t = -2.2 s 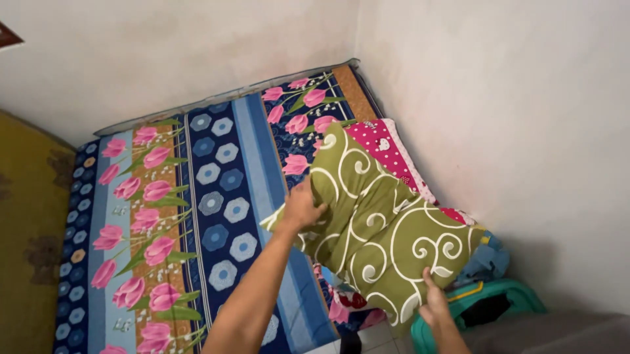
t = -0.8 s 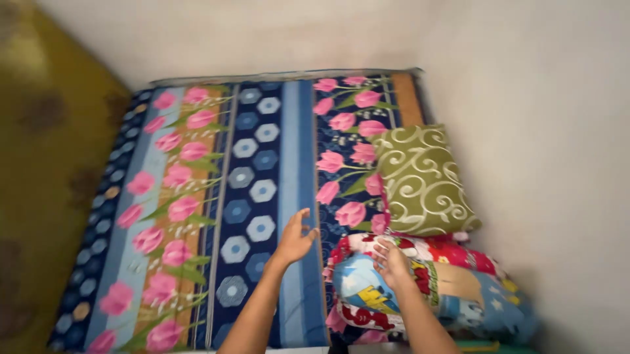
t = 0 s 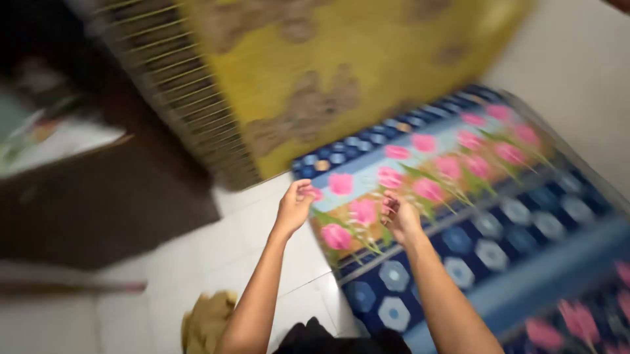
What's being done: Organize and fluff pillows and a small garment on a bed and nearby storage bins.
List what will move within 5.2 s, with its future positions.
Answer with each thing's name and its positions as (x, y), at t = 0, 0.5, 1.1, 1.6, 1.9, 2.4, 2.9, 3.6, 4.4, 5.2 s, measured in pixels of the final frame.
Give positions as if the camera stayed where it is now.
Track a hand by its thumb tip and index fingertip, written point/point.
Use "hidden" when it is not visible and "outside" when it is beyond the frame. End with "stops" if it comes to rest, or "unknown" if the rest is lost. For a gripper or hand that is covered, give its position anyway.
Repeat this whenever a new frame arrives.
left hand: (313, 194)/(309, 182) outside outside outside outside outside outside outside outside outside
right hand: (392, 194)/(387, 194) (149, 262)/(146, 267) outside outside outside outside outside unknown

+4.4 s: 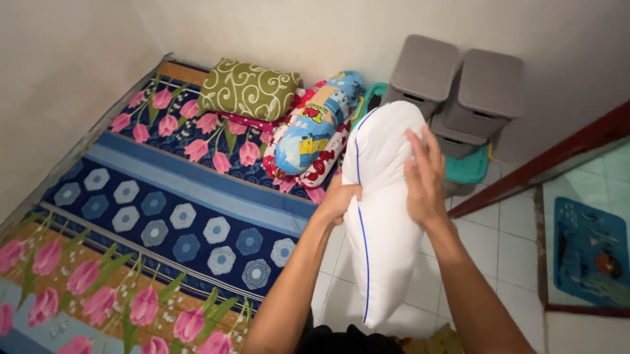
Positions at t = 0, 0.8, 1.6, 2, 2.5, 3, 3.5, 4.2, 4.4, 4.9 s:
white pillow with blue piping: (384, 206) (355, 151) (396, 148) (385, 164) (401, 114) (430, 116) (365, 143) (366, 148) (340, 154) (347, 163)
left hand: (360, 194)/(368, 179) (345, 126)/(347, 96) (323, 57)/(315, 33) (330, 181)/(325, 163) (268, 130)/(268, 124) (341, 270)/(339, 246) (329, 151)/(357, 150) (321, 157)/(348, 155) (310, 163)/(338, 159) (282, 173)/(310, 166)
right hand: (408, 160)/(408, 134) (385, 146)/(395, 143) (443, 153)/(412, 136) (441, 148)/(412, 133) (457, 144)/(425, 116) (467, 134)/(430, 108) (332, 193)/(347, 181) (315, 184)/(328, 148) (367, 191)/(384, 162) (349, 134)/(357, 93)

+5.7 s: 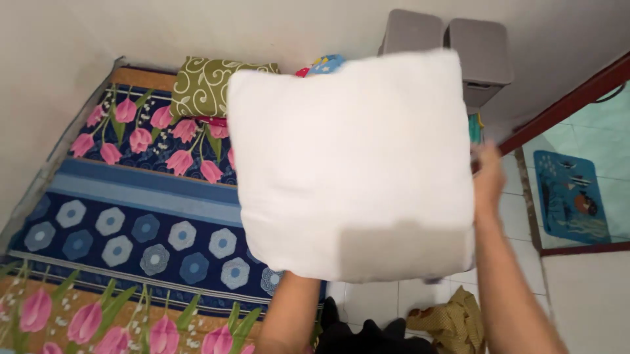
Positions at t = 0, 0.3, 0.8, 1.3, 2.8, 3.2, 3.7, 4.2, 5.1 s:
white pillow with blue piping: (352, 169) (363, 185) (323, 180) (392, 147) (443, 24) (450, 16) stops
left hand: (260, 194)/(288, 178) (267, 191)/(294, 175) (283, 172)/(311, 154) (309, 132)/(337, 116) (390, 87)/(390, 87) (408, 69)/(412, 68) (458, 93)/(461, 95) (475, 212)/(478, 216) (416, 297)/(415, 298)
right hand: (469, 159)/(468, 153) (395, 113)/(399, 74) (435, 154)/(424, 141) (489, 141)/(475, 147) (470, 82)/(472, 79) (465, 75)/(462, 77) (509, 109)/(503, 109) (528, 258)/(523, 256) (435, 339)/(439, 331)

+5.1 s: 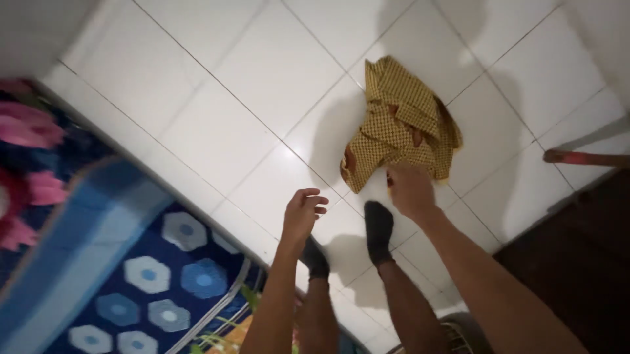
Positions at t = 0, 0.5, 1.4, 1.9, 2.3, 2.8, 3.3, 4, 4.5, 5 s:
left hand: (315, 198)/(319, 192) (337, 207)/(331, 203) unknown
right hand: (393, 195)/(392, 177) (371, 173)/(367, 167) unknown

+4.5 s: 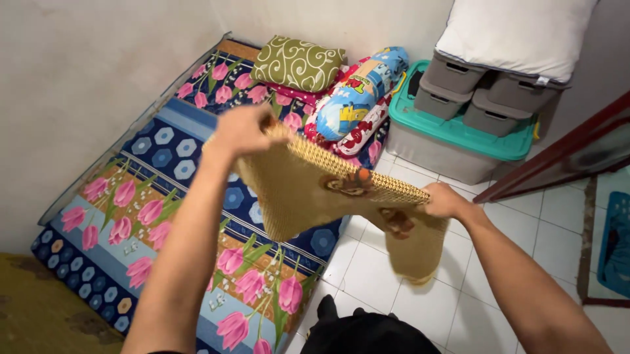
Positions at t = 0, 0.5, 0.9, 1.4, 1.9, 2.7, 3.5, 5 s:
yellow patterned cloth: (345, 194) (383, 140) (374, 206) (354, 236) (359, 196) (378, 207) (386, 191) (394, 182)
left hand: (288, 140)/(270, 124) (291, 129)/(286, 130) (292, 173)/(287, 171) (316, 123)/(303, 120) (299, 205)/(312, 229) (317, 200)/(327, 208) (294, 149)/(293, 159) (300, 139)/(296, 135)
right hand: (418, 209)/(418, 201) (476, 129)/(475, 111) (445, 185)/(449, 180) (389, 227)/(386, 237) (397, 161)/(379, 150) (443, 168)/(425, 166) (478, 135)/(465, 139) (503, 147)/(505, 137)

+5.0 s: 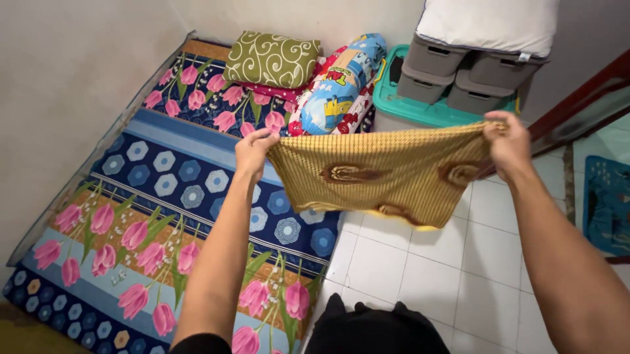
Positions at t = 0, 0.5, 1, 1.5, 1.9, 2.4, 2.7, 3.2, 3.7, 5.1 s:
yellow patterned cloth: (379, 175) (370, 160) (433, 131) (430, 92) (369, 72) (379, 42) (377, 59) (374, 49) (370, 27) (376, 44)
left hand: (278, 140)/(274, 135) (287, 135)/(286, 120) (376, 156)/(377, 123) (397, 113)/(393, 107) (309, 82)/(308, 75) (272, 58)/(273, 49) (272, 78)/(273, 75) (353, 13)/(358, 10) (345, 28)/(342, 16) (330, 63)/(323, 51)
right hand: (483, 130)/(484, 119) (496, 122)/(492, 109) (445, 86)/(439, 81) (469, 12)/(459, 6) (460, 17)/(450, 13) outside (446, 5)/(442, 8) (376, 11)/(369, 9) outside (400, 7)/(399, 1)

